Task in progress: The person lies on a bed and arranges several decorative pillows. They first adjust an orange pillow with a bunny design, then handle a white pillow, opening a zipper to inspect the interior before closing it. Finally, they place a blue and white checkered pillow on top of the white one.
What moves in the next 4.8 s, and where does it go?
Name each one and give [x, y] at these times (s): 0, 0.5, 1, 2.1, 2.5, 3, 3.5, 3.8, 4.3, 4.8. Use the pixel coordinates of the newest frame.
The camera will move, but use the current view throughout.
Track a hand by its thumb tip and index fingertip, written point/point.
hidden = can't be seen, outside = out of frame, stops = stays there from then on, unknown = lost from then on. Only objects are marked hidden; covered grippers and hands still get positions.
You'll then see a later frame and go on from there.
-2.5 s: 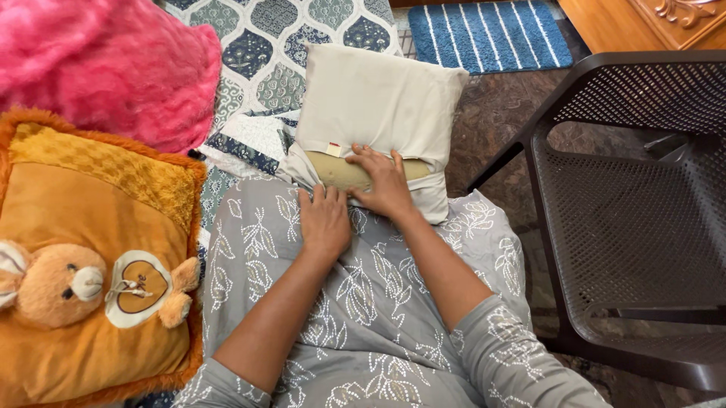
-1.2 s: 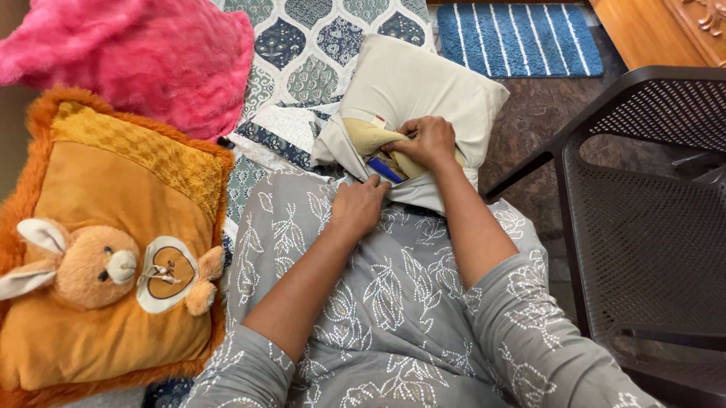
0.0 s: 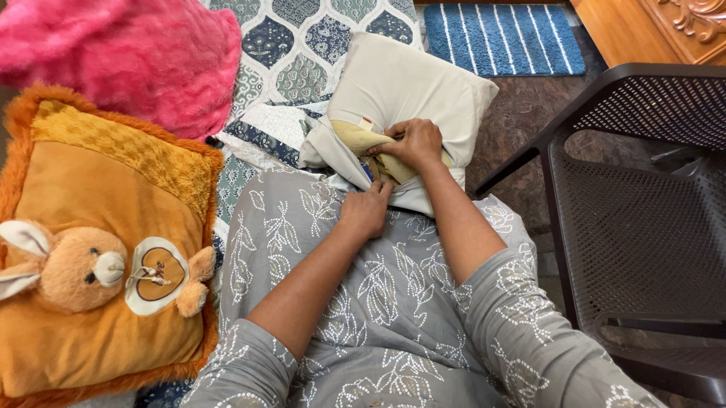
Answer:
blue and white checkered cushion: [399, 122] [398, 121] [398, 117] [395, 122] [396, 123] [394, 123] [393, 123] [396, 117] [391, 141] [387, 151]
left hand: [376, 213]/[386, 187] [375, 213]/[384, 189] [373, 211]/[387, 183] [378, 213]/[394, 179] [380, 215]/[392, 183] [380, 218]/[396, 185] [387, 197]/[392, 193] [392, 197]/[396, 186] [388, 173]/[390, 170] [422, 190]/[419, 185]
right hand: [372, 151]/[390, 135] [372, 150]/[389, 134] [370, 157]/[383, 136] [408, 155]/[409, 132] [407, 159]/[408, 135] [405, 166]/[407, 137] [399, 158]/[407, 143] [394, 174]/[397, 144] [474, 147]/[481, 140] [447, 191]/[446, 165]

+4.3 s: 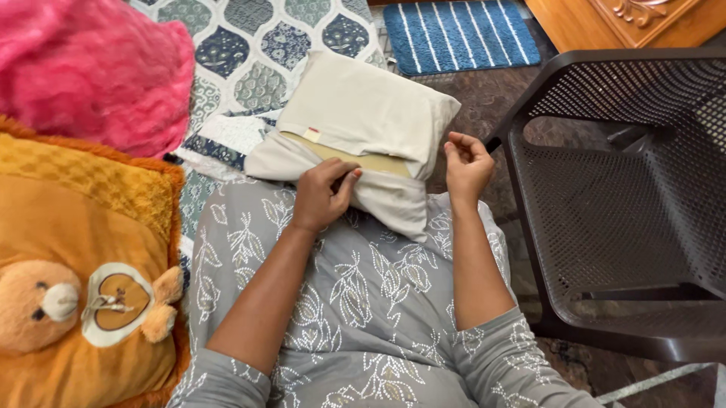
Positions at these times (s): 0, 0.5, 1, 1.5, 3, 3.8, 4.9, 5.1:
blue and white checkered cushion: [357, 138] [355, 149] [363, 152] [366, 153] [360, 146] [364, 148] stops
left hand: [357, 172]/[358, 168] [392, 186]/[389, 182] [323, 157]/[313, 143] [402, 179]/[400, 166] [388, 203]/[386, 187] [391, 197]/[390, 190] [405, 204]/[402, 198] [407, 201]/[402, 195]
right hand: [442, 140]/[447, 133] [418, 185]/[415, 159] [418, 170]/[410, 172] [400, 214]/[409, 190] [411, 204]/[413, 195] [417, 207]/[419, 211] [420, 208]/[425, 205] [420, 204]/[426, 203]

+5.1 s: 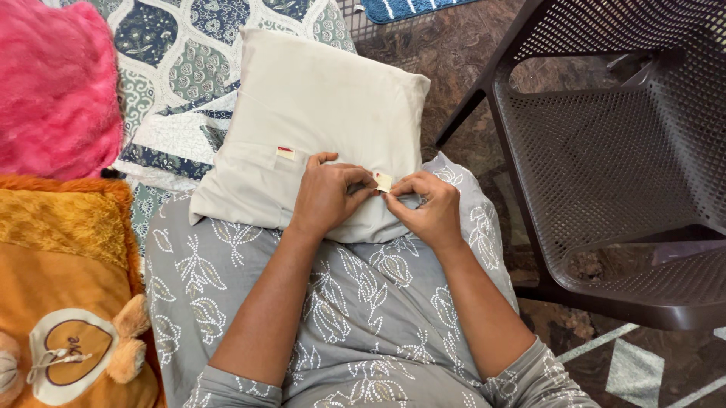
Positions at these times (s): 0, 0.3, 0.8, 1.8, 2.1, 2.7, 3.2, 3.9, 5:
left hand: [376, 191]/[370, 184] [376, 187]/[369, 180] [374, 181]/[365, 171] [343, 161]/[338, 157] [267, 153]/[268, 140] [271, 174]/[262, 159] [267, 174]/[264, 166] [263, 172]/[264, 166] [262, 169]/[255, 162]
right hand: [390, 193]/[396, 191] [389, 188]/[396, 184] [385, 179]/[392, 180] [377, 180]/[376, 174] [374, 168]/[372, 164] [283, 182]/[287, 160] [278, 184]/[287, 161] [289, 181]/[293, 181] [285, 172]/[289, 168]

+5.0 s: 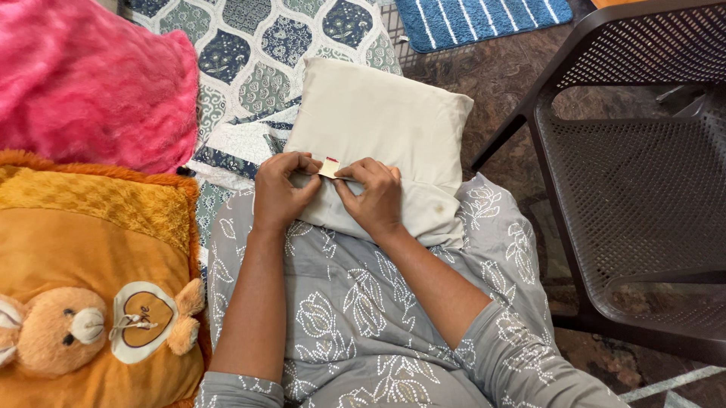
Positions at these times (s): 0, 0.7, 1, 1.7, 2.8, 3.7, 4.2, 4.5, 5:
blue and white checkered cushion: [372, 152] [373, 153] [372, 154] [373, 157] [372, 156] [409, 67] [373, 150] [371, 147] [377, 144]
left hand: [316, 176]/[311, 170] [324, 169]/[322, 162] [325, 172]/[322, 150] [326, 165]/[277, 146] [385, 191]/[361, 154] [308, 149]/[288, 120] [307, 141]/[256, 144] [285, 134]/[266, 152] [287, 141]/[270, 149]
right hand: [336, 180]/[340, 176] [338, 168]/[344, 171] [337, 168]/[347, 173] [340, 172]/[360, 172] [407, 191]/[460, 150] [444, 168]/[500, 120] [399, 174]/[414, 147] [296, 264]/[282, 222] [427, 114]/[455, 101]

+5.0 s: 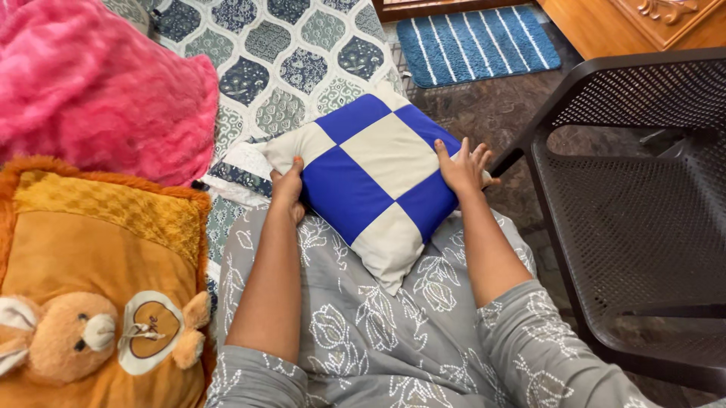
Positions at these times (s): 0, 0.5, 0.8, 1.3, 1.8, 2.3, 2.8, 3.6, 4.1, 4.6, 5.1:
blue and white checkered cushion: [383, 165] [382, 170] [373, 177] [383, 182] [384, 187] [392, 177] [386, 173] [392, 164] [390, 154] [374, 148] [397, 144]
white and navy patterned cushion cover: [242, 176] [242, 176] [242, 176] [242, 176] [242, 176] [242, 176] [242, 176] [242, 176] [242, 176] [242, 176] [265, 187]
left hand: [300, 157]/[281, 164] [268, 155]/[292, 155] [303, 157]/[265, 159] [285, 144]/[277, 146] [268, 157]/[278, 156] [314, 162]/[287, 153] [335, 183]/[327, 169] [333, 220]/[330, 154] [309, 172]/[317, 152] [297, 153]/[269, 155] [324, 173]/[295, 157]
right hand: [431, 141]/[456, 131] [279, 175]/[270, 153] [341, 127]/[349, 111] [429, 152]/[438, 165] [442, 188]/[468, 189] [472, 175]/[478, 189] [450, 164]/[477, 144] [457, 161]/[459, 184] [453, 166]/[441, 171] [429, 164]/[414, 170] [446, 165]/[440, 166]

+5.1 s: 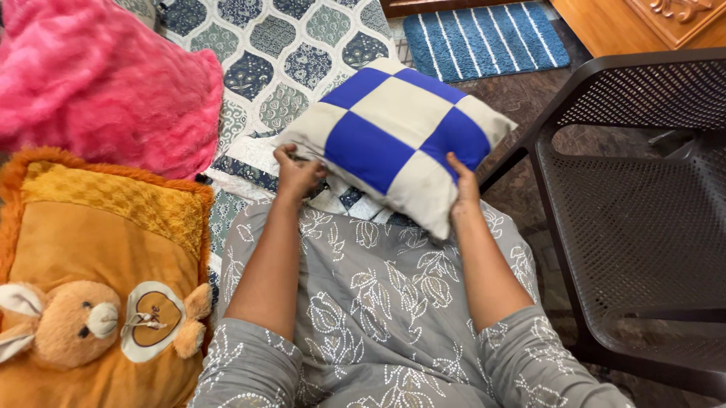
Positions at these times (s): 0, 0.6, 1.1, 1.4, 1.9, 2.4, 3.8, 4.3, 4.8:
blue and white checkered cushion: [399, 134] [480, 141] [539, 151] [551, 155] [543, 148] [592, 159] [405, 285] stops
white and navy patterned cushion cover: [267, 176] [303, 161] [346, 44] [300, 103] [303, 114] [389, 148] [361, 146] [353, 141] [366, 136]
left hand: [326, 163]/[298, 148] [319, 159]/[311, 152] outside [265, 160]/[281, 152] [324, 137]/[343, 138] [408, 224]/[410, 201] [343, 186]/[342, 180] [358, 182]/[347, 149] [331, 162]/[330, 148]
right hand: [449, 155]/[443, 156] [554, 150]/[529, 145] [616, 166]/[588, 145] [612, 165]/[587, 142] [597, 157]/[580, 132] [642, 179]/[638, 143] [398, 184]/[406, 157] [396, 137]/[399, 136] [433, 156]/[432, 150]

